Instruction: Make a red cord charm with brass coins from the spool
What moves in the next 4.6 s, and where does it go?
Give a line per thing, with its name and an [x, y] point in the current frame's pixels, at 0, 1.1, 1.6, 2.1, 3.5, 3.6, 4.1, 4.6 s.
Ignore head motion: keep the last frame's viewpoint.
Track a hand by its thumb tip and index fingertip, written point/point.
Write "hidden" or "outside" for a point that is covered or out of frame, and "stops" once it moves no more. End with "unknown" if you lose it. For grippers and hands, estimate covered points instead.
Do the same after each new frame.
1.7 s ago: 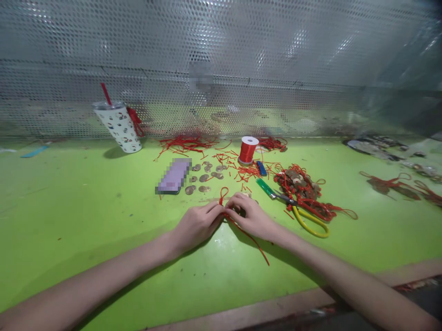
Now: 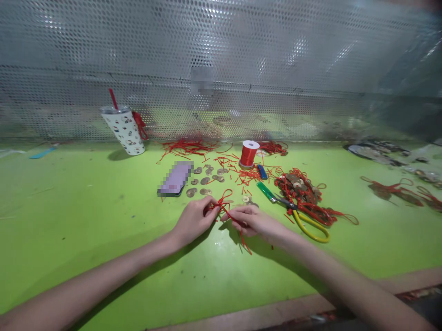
red cord charm with brass coins: [220, 206] [224, 208] [223, 206] [229, 215] [227, 207] stops
left hand: [221, 207]/[219, 211] [232, 210]/[227, 221] [224, 202]/[223, 210] [230, 207]/[226, 223] [223, 207]/[222, 213] [223, 207]/[222, 213] stops
right hand: [226, 212]/[228, 225] [222, 226]/[220, 231] [224, 224]/[223, 229] [229, 205]/[229, 211] [232, 202]/[230, 210] [232, 202]/[231, 212] [231, 203]/[226, 206] [234, 205]/[230, 212]

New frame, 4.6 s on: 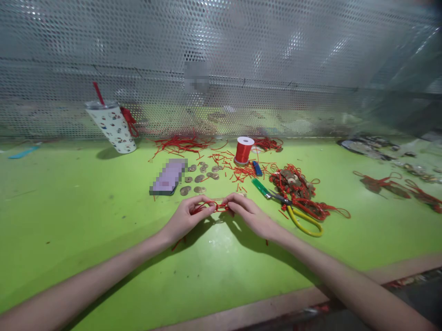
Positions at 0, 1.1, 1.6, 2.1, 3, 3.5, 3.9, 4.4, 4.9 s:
left hand: [218, 208]/[216, 210] [219, 209]/[215, 213] [222, 218]/[220, 218] [223, 218]/[220, 221] [220, 208]/[218, 213] [217, 208]/[212, 215] [212, 204]/[215, 202] [210, 200]/[209, 208] [215, 212]/[225, 208]
right hand: [228, 203]/[224, 210] [222, 212]/[222, 215] [222, 213]/[224, 214] [221, 210]/[223, 211] [220, 209]/[223, 216] [218, 216]/[217, 220] [220, 208]/[220, 211] [221, 208]/[222, 213] [223, 203]/[228, 211]

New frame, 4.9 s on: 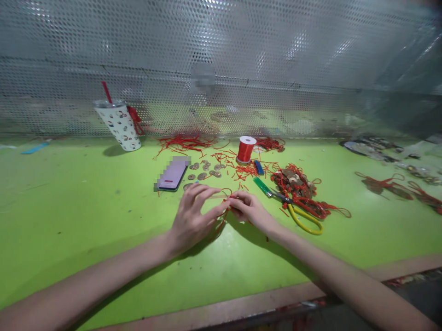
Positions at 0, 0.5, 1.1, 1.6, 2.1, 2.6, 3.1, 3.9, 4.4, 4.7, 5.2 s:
left hand: [217, 208]/[227, 204] [226, 233]/[231, 235] [228, 245]/[236, 250] [226, 214]/[228, 204] [233, 213]/[230, 218] [225, 206]/[224, 208] [230, 213]/[228, 215] [232, 216]/[227, 220] [224, 202]/[221, 207] stops
right hand: [225, 199]/[230, 208] [223, 201]/[229, 210] [227, 192]/[230, 203] [231, 190]/[232, 200] [229, 192]/[227, 201] [225, 199]/[225, 205] [224, 202]/[223, 206] [226, 196]/[225, 202] [224, 200]/[224, 205] [224, 201]/[224, 203] [222, 208]/[223, 206]

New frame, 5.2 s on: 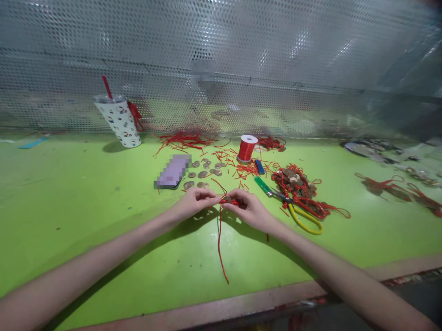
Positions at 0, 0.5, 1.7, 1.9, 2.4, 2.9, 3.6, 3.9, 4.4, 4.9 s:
red cord charm with brass coins: [225, 200] [225, 202] [226, 207] [225, 210] [226, 202] [233, 193] [225, 200] stops
left hand: [223, 201]/[219, 206] [223, 202]/[219, 204] [231, 215]/[225, 217] [231, 219]/[224, 223] [218, 207]/[219, 209] [212, 196]/[205, 196] [227, 200]/[225, 207] stops
right hand: [222, 206]/[223, 205] [220, 207]/[221, 206] [227, 197]/[225, 202] [226, 198]/[224, 204] [232, 198]/[225, 204] [231, 190]/[236, 195] [227, 199]/[226, 201] [228, 196]/[227, 203] stops

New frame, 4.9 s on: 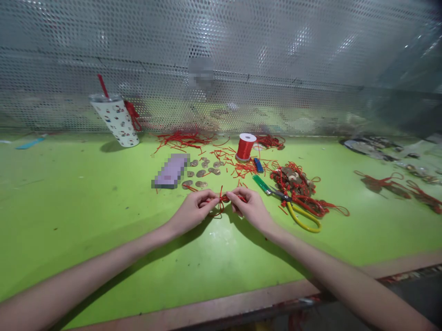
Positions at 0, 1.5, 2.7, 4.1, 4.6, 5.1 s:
left hand: [223, 201]/[222, 206] [231, 213]/[224, 217] [221, 198]/[216, 203] [210, 211]/[222, 207] [228, 283]/[242, 265] [233, 202]/[231, 183]
right hand: [224, 192]/[227, 202] [225, 196]/[226, 201] [222, 197]/[221, 199] [223, 194]/[226, 198] [231, 185]/[234, 191] [221, 189]/[222, 190]

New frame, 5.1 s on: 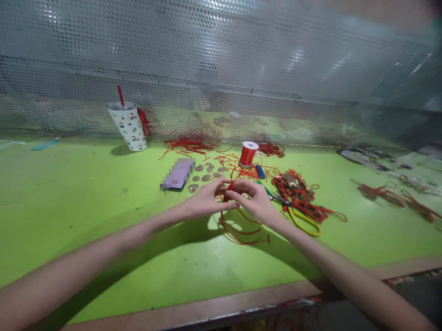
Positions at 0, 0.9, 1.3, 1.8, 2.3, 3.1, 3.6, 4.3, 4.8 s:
red cord charm with brass coins: [229, 194] [227, 195] [224, 196] stops
left hand: [238, 205]/[236, 187] [230, 230]/[226, 244] [231, 233]/[232, 237] [230, 236]/[232, 239] [231, 253]/[236, 251] [221, 224]/[218, 232] [222, 228]/[216, 246] [221, 211]/[223, 214] [221, 208]/[229, 211]
right hand: [227, 192]/[228, 193] [224, 186]/[227, 189] [220, 191]/[224, 191] [218, 191]/[223, 196] [223, 197]/[220, 198] [228, 222]/[219, 193] [240, 236]/[218, 194] [232, 196]/[219, 193] [233, 201]/[218, 197]

